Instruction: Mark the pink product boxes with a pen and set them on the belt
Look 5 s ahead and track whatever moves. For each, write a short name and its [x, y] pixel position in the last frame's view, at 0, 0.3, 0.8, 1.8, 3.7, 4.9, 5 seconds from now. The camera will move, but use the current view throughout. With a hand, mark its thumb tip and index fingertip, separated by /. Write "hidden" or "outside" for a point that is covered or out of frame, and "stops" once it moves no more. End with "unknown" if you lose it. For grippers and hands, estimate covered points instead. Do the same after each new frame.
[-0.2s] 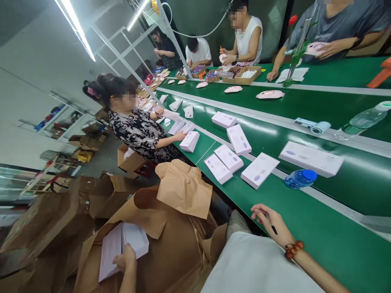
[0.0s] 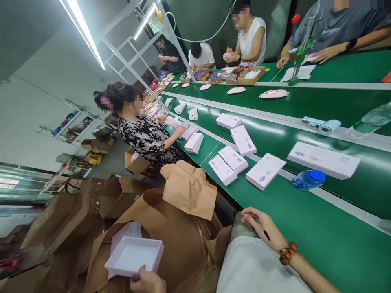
black and clear pen: [263, 229] [250, 244] [310, 259] [307, 265] outside outside outside
pink product box: [134, 256] [208, 228] [266, 233] [284, 251] [344, 277] [298, 271] [301, 270]
left hand: [146, 255]/[136, 249] [203, 246]/[193, 229] [241, 238]/[229, 212] [255, 253]/[238, 212] [216, 209]/[222, 197] [238, 206]/[257, 206] [240, 208]/[260, 209]
right hand: [241, 212]/[240, 218] [221, 229]/[215, 211] [270, 223]/[262, 212] [291, 237]/[280, 232] [321, 260]/[317, 230] outside/[295, 257] outside/[294, 268]

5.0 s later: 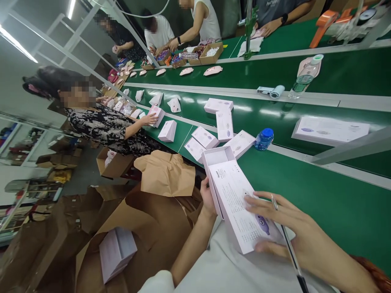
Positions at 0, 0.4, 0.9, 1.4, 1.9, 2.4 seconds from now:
black and clear pen: [290, 246] [287, 243] [317, 254] [331, 260] stops
pink product box: [237, 200] [241, 194] [240, 225] stops
left hand: [209, 177]/[226, 174] [216, 185]/[239, 180] [213, 222]/[222, 213] [213, 223]/[228, 218] [215, 222]/[234, 216] [215, 221]/[232, 212]
right hand: [252, 231]/[246, 206] [246, 234]/[239, 210] [269, 222]/[273, 222] [268, 220]/[292, 252] [268, 218]/[289, 252] [268, 218]/[288, 250]

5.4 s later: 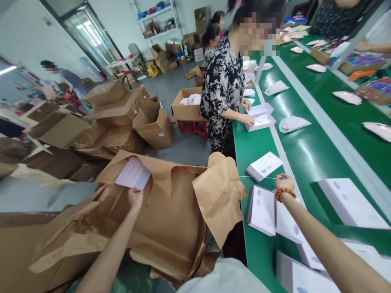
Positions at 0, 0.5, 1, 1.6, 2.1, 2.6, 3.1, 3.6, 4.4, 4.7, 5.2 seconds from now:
black and clear pen: hidden [274, 292] [271, 285] outside outside outside outside outside outside outside outside
pink product box: [137, 175] hidden hidden [259, 287] outside outside outside outside outside outside outside

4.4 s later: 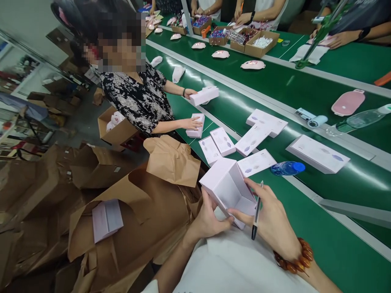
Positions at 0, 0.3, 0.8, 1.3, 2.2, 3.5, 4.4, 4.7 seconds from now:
black and clear pen: [257, 212] [255, 212] [245, 216] [261, 243] hidden [311, 282] outside outside
pink product box: [229, 190] [231, 189] [231, 194] [236, 210] [291, 241] [267, 220] [298, 273] [296, 274]
left hand: [236, 221]/[212, 178] [238, 219]/[218, 177] [236, 225]/[218, 184] [231, 238]/[225, 201] [210, 199]/[213, 183] [244, 200]/[259, 198] [292, 290]/[289, 248] outside/[289, 248]
right hand: [231, 204]/[241, 179] [233, 206]/[244, 179] [234, 213]/[241, 189] [242, 235]/[249, 206] unknown

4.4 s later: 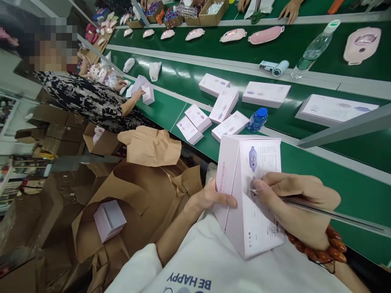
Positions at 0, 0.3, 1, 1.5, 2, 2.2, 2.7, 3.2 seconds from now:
black and clear pen: [324, 213] [319, 215] [307, 217] [288, 196] [278, 186] [276, 183] [265, 169] hidden
pink product box: [250, 194] [249, 195] [245, 196] [248, 192] [236, 167] [236, 153] [182, 114] [167, 105]
left hand: [238, 205]/[248, 180] [236, 207]/[248, 180] [235, 209]/[244, 175] [230, 198]/[239, 171] [215, 165]/[219, 149] [225, 164]/[215, 145] [176, 117]/[179, 118] [172, 100]/[172, 104]
right hand: [253, 182]/[272, 212] [251, 184]/[270, 213] [247, 184]/[264, 212] unknown

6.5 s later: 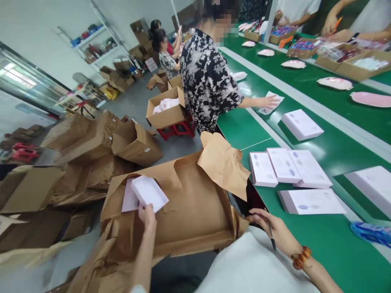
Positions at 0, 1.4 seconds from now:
black and clear pen: [271, 234] outside
pink product box: [150, 194] outside
left hand: [159, 198]/[153, 197] [293, 266]/[268, 204]
right hand: [252, 215]/[248, 214] [329, 239]/[298, 226]

